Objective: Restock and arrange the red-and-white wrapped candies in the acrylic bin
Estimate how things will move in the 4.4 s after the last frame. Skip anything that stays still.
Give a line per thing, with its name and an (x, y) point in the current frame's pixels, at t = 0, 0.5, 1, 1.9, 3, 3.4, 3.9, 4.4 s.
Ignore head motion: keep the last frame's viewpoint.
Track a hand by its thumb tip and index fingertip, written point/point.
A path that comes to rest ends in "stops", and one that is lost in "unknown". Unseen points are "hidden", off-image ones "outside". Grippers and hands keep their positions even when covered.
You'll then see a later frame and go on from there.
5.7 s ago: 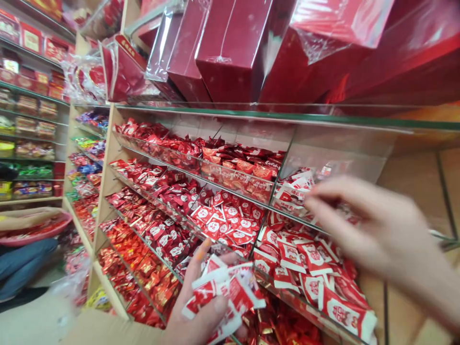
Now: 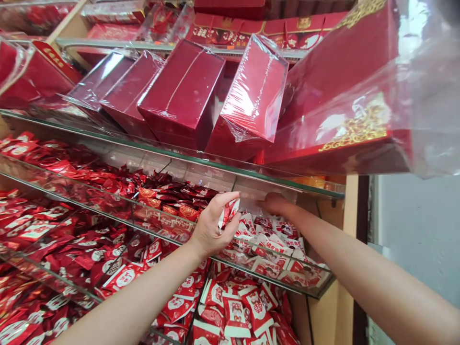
right hand: (254, 205)/(264, 210) (246, 214)/(242, 210) (246, 204)/(242, 206) unknown

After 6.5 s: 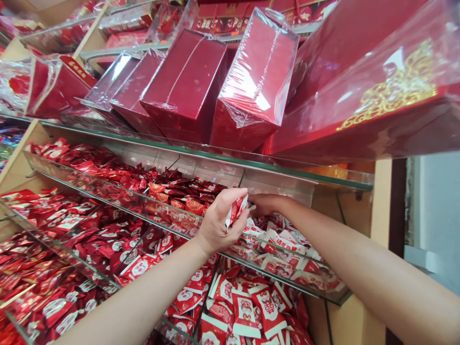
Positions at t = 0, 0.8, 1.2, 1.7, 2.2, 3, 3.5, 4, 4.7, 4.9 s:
bunch of red-and-white wrapped candies: (237, 209) (238, 210) (238, 210) (238, 209) (238, 211) (234, 206) (228, 198) (228, 198) (229, 194) (229, 194)
left hand: (245, 213)/(246, 191) (245, 214)/(247, 192) (246, 213)/(249, 192) (246, 214)/(248, 191) (246, 214)/(249, 192) (244, 211)/(242, 186) (240, 202)/(230, 177) (241, 202)/(233, 177) (239, 195)/(229, 175) (239, 194)/(231, 175)

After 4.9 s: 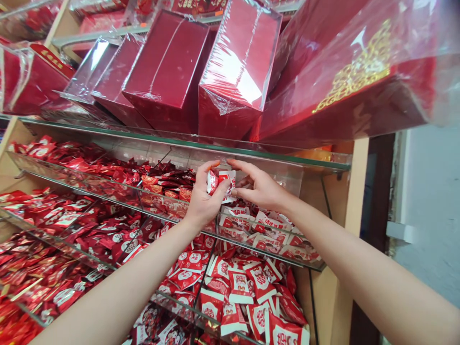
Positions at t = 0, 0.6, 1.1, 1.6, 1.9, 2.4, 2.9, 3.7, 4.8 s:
left hand: (228, 182)/(219, 164) (229, 183)/(218, 166) (229, 184)/(219, 167) (226, 193)/(220, 167) (227, 193)/(219, 166) (228, 191)/(217, 162) (229, 189)/(222, 164) (224, 186)/(218, 164) (228, 190)/(216, 179)
right hand: (234, 193)/(227, 166) (250, 193)/(242, 173) (246, 203)/(239, 202) (243, 203)/(237, 197) (242, 199)/(240, 193) (242, 198)/(241, 196) (234, 167)/(228, 183) (235, 193)/(232, 186) (245, 198)/(237, 196)

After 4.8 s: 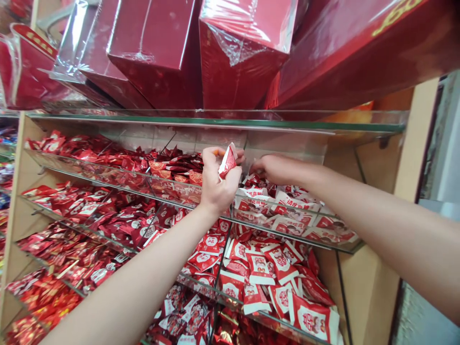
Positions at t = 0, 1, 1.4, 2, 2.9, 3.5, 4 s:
left hand: (241, 168)/(227, 156) (253, 168)/(253, 155) (245, 176)/(247, 149) (250, 171)/(247, 141) (266, 194)/(258, 197) (284, 198)/(288, 190) (286, 194)/(282, 187)
right hand: (259, 178)/(250, 177) (260, 162)/(257, 160) (258, 169)/(257, 149) (263, 156)/(258, 154) (285, 184)/(278, 187) (306, 196)/(291, 184) (291, 182)/(282, 173)

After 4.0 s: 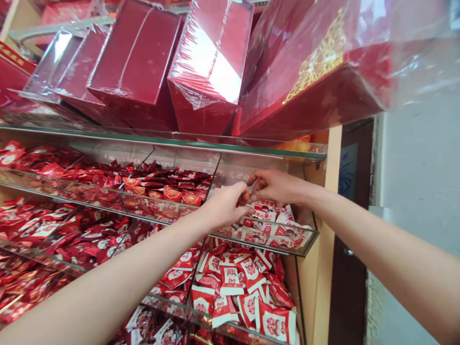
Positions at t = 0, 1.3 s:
left hand: (251, 210)/(248, 204) (275, 215)/(264, 216)
right hand: (255, 198)/(248, 190) (293, 222)/(277, 219)

